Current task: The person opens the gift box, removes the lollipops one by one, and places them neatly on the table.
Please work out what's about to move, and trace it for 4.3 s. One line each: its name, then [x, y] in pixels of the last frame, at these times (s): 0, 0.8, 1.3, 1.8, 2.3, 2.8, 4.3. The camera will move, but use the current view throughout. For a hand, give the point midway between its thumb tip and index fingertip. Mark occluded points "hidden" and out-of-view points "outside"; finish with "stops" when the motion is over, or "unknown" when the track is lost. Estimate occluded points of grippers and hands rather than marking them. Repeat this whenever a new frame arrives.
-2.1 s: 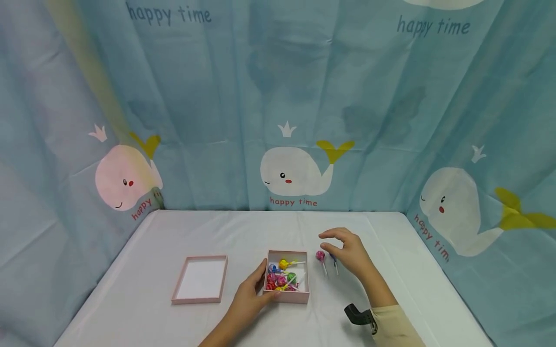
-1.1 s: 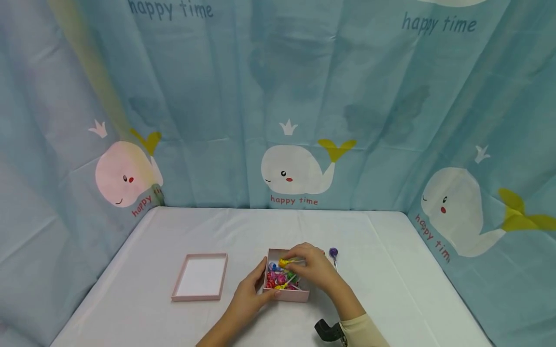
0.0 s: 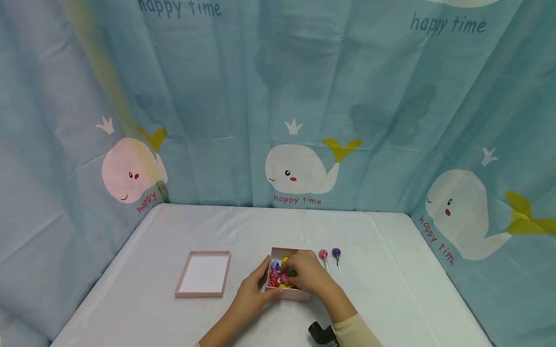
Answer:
pink lollipop: [284, 278] [284, 278] [283, 278] [282, 272] [282, 276] [283, 274] [321, 255]
right hand: [275, 279] [275, 280] [275, 279] [274, 273] [274, 278] [275, 277] [314, 258]

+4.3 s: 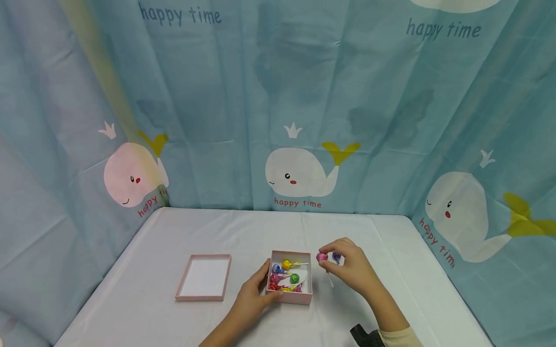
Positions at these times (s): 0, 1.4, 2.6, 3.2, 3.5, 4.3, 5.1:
pink lollipop: [321, 257] [351, 250] [350, 254] stops
right hand: [315, 260] [346, 250] [346, 253] [345, 252] [346, 251] [349, 241] [313, 254]

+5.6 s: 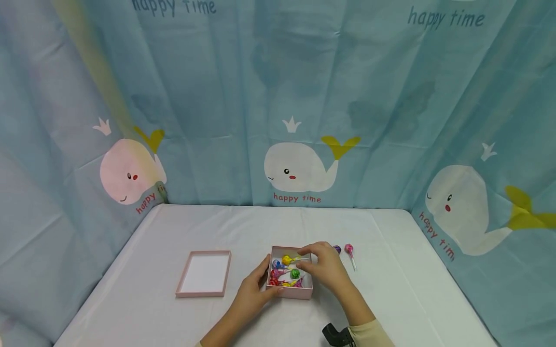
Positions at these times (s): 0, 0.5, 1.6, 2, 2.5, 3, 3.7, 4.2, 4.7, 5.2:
green lollipop: [295, 274] [295, 274] [295, 274] [293, 274] [294, 273] [295, 265] [300, 249] [325, 243] [359, 241] [366, 244]
right hand: [293, 261] [287, 268] [286, 276] [285, 277] [285, 277] [287, 267] [293, 250] [320, 245] [355, 243] [362, 245]

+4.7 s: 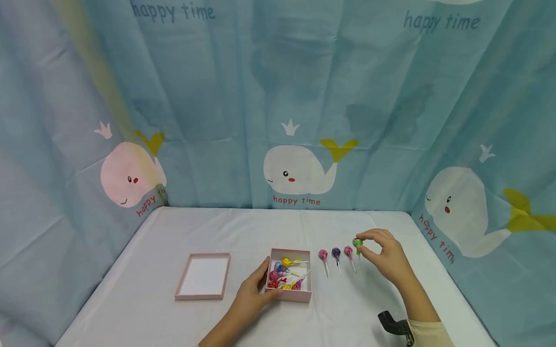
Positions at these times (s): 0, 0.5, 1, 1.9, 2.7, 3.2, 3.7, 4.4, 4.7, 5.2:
right hand: [353, 245] [361, 247] [357, 246] [357, 248] [359, 243] [345, 245] [318, 260] [287, 270] [276, 269] [267, 273]

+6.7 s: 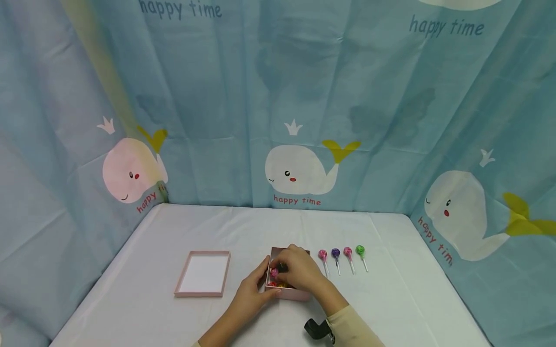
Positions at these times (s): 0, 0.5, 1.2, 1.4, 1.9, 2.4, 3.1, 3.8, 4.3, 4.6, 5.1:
pink lollipop: [275, 273] [276, 264] [296, 253] [309, 253] [329, 250] [358, 236] [374, 240] [373, 249] stops
right hand: [267, 275] [268, 266] [290, 256] [303, 256] [325, 252] [355, 237] [372, 240] [371, 247] stops

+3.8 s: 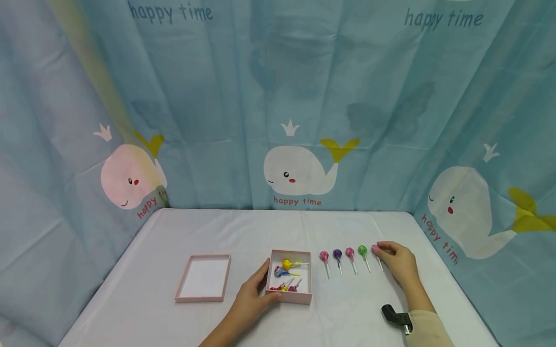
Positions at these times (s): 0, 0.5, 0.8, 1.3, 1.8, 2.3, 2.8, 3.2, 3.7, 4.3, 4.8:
right hand: [373, 247] [373, 247] [374, 247] [375, 249] [375, 248] [376, 247] [373, 248] [373, 250] [374, 247] [368, 236] [322, 236]

